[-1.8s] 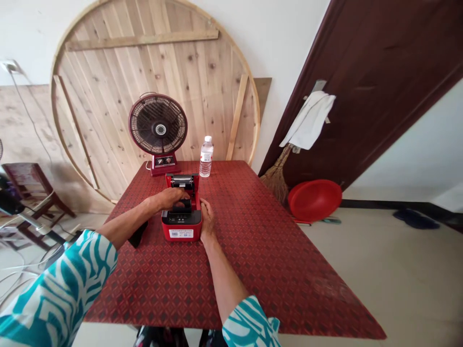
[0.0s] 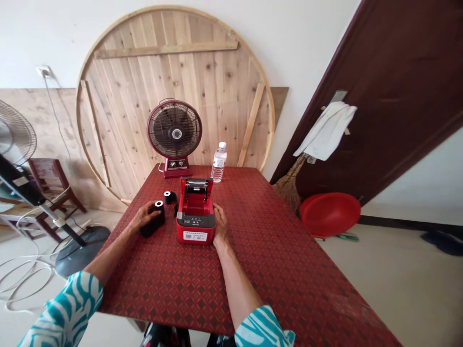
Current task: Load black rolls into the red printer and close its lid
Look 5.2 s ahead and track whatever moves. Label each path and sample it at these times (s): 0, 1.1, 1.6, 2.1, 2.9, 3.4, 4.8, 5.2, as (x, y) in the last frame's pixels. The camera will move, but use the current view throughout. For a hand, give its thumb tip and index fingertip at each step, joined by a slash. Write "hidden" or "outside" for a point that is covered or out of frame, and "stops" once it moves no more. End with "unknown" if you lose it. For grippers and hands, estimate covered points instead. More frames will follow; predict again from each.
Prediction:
black roll with white core: (158, 211) (199, 214) (195, 217) stops
left hand: (163, 211)/(162, 204) (195, 204)/(197, 205) (187, 221)/(194, 216) (191, 227)/(192, 212) (188, 231)/(185, 206) (178, 210)/(179, 202) (181, 215)/(181, 203) (181, 215)/(180, 202)
right hand: (216, 209)/(212, 204) (215, 208)/(211, 202) (218, 204)/(216, 200) (221, 194)/(213, 196) (219, 209)/(214, 204) (216, 212)/(212, 206) (215, 210)/(213, 207) unknown

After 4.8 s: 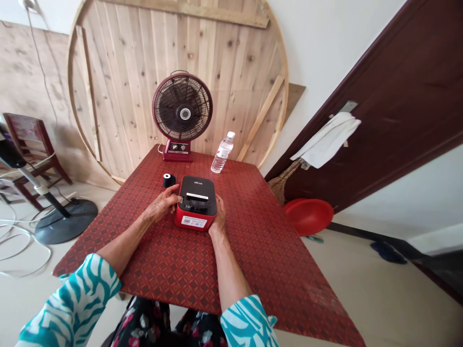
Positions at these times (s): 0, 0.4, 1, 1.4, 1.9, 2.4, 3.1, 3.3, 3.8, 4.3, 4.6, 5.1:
black roll with white core: (168, 180) (168, 180) (168, 180) (168, 180) (168, 180) hidden hidden hidden (171, 176) (194, 187) (195, 195) (197, 195)
black roll with white core: (197, 200) (197, 200) (197, 200) (197, 197) (197, 196) (192, 174) (170, 181) (164, 187) stops
left hand: (182, 198)/(181, 186) (181, 198)/(180, 185) (191, 189)/(193, 188) (194, 197)/(198, 200) (193, 195)/(202, 192) (186, 177)/(190, 164) (166, 184)/(162, 175) (170, 180)/(168, 179) (169, 168)/(168, 169) (196, 188)/(200, 176) (196, 194)/(200, 196) (199, 196)/(201, 196)

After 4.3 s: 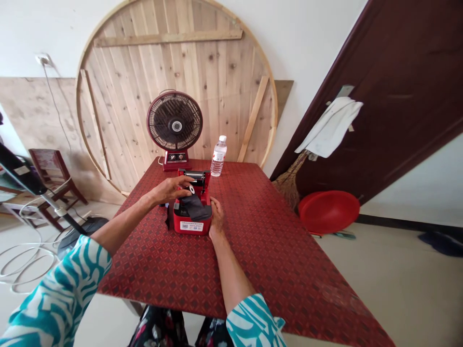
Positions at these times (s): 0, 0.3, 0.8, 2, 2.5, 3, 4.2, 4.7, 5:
black roll with white core: (189, 194) (193, 201) stops
left hand: (190, 194)/(194, 182) (194, 200)/(198, 201) (197, 201)/(198, 201) (191, 214)/(191, 207) (190, 215)/(188, 207) (188, 217)/(183, 200) (171, 199)/(170, 198) (179, 205)/(173, 208) (178, 206)/(173, 207)
right hand: (212, 202)/(209, 198) (212, 202)/(208, 197) (212, 202)/(208, 197) (213, 202)/(211, 198) (214, 175)/(207, 177) (216, 200)/(207, 199) stops

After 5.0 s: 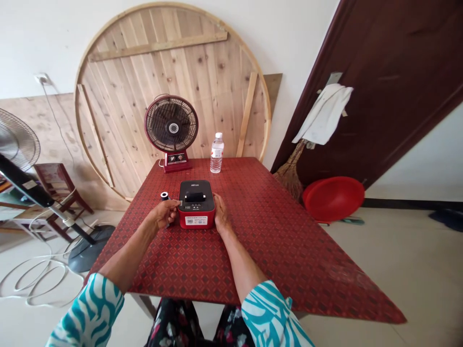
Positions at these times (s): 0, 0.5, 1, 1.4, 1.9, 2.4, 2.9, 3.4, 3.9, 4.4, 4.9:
black roll with white core: (195, 194) (195, 194) (195, 194) (195, 194) (197, 189) (197, 195) (197, 194) (166, 175) (163, 186) stops
left hand: (181, 203)/(177, 205) (180, 203)/(177, 204) (180, 203)/(177, 205) (179, 195)/(173, 199) (190, 191)/(191, 191) (189, 194)/(200, 196) (189, 193)/(200, 193) (168, 176)/(167, 166) (165, 188)/(163, 184) (163, 192)/(160, 188) (165, 189)/(165, 183)

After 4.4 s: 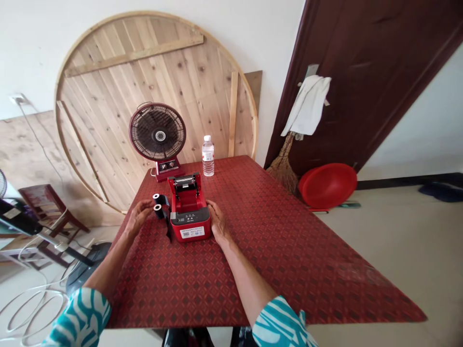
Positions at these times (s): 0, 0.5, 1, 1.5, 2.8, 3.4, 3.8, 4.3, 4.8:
black roll with white core: (158, 211) (151, 204) (190, 205) (188, 211) stops
left hand: (156, 206)/(153, 201) (156, 204)/(156, 196) (189, 209)/(191, 202) (176, 194)/(176, 193) unknown

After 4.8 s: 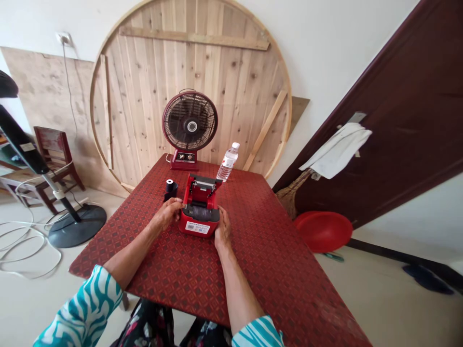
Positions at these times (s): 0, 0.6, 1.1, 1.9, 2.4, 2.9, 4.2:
black roll with white core: (171, 185) (171, 185) (171, 185) (171, 185) (171, 185) (171, 185) (199, 198)
black roll with white core: (200, 206) (200, 206) (200, 202) (181, 185) (165, 201) (170, 210) (170, 210)
left hand: (184, 205)/(181, 203) (193, 193)/(194, 193) (201, 205)/(204, 203) (177, 188)/(178, 176) (164, 202)/(163, 193) (171, 189)/(171, 181) (196, 201)/(202, 202)

